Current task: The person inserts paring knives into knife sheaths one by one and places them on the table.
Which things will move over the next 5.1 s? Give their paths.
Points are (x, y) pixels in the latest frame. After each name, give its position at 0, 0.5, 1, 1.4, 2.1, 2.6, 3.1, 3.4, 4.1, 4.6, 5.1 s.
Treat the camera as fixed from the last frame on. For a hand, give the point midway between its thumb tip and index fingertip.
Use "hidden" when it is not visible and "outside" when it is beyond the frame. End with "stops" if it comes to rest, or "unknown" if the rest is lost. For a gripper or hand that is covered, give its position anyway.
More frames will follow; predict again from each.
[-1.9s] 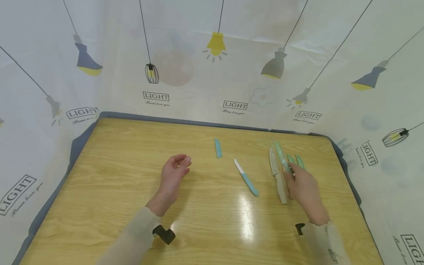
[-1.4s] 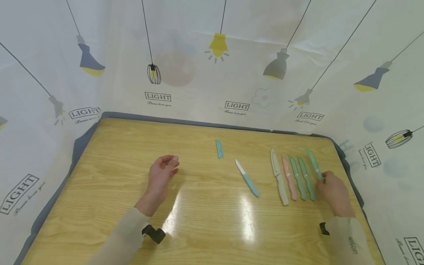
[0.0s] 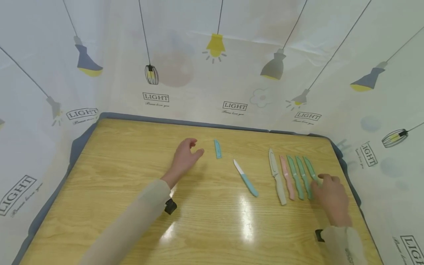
blue knife sheath: (217, 149) (217, 149) (218, 147) (214, 143) (205, 144) (192, 144) (190, 143) (189, 143) (193, 148) (190, 152) (193, 157)
left hand: (201, 144) (211, 142) (218, 142) (213, 143) (203, 146) (193, 144) (193, 144) (192, 145) (194, 143) (196, 149) (198, 151)
right hand: (311, 177) (303, 175) (298, 175) (296, 175) (258, 171) (243, 175) (245, 179) (245, 179) (247, 179) (248, 180) (241, 181)

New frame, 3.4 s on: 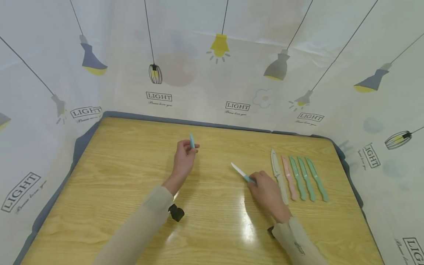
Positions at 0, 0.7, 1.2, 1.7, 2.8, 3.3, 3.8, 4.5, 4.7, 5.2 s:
blue-handled paring knife: (248, 179) (250, 179) (250, 180) (246, 183) (237, 182) (230, 183) (227, 183) (225, 181) (224, 180) (222, 177)
blue knife sheath: (192, 142) (196, 148) (193, 152) (196, 156) (198, 157) (202, 157) (204, 158) (206, 160) stops
left hand: (195, 144) (197, 143) (198, 148) (201, 150) (202, 150) (206, 151) (209, 151) (211, 155) stops
right hand: (247, 179) (249, 179) (250, 180) (244, 181) (235, 182) (228, 183) (226, 183) (224, 181) (223, 179) (219, 177)

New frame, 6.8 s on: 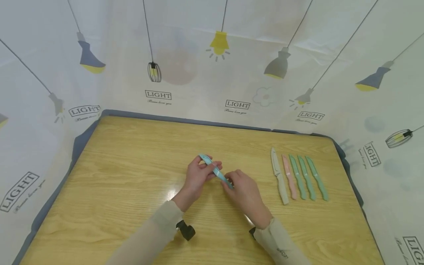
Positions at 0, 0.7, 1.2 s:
blue-handled paring knife: (222, 177) (287, 170) (321, 173)
blue knife sheath: (210, 164) (279, 156) (314, 160)
left hand: (215, 158) (196, 152) (181, 150)
right hand: (224, 178) (286, 172) (318, 177)

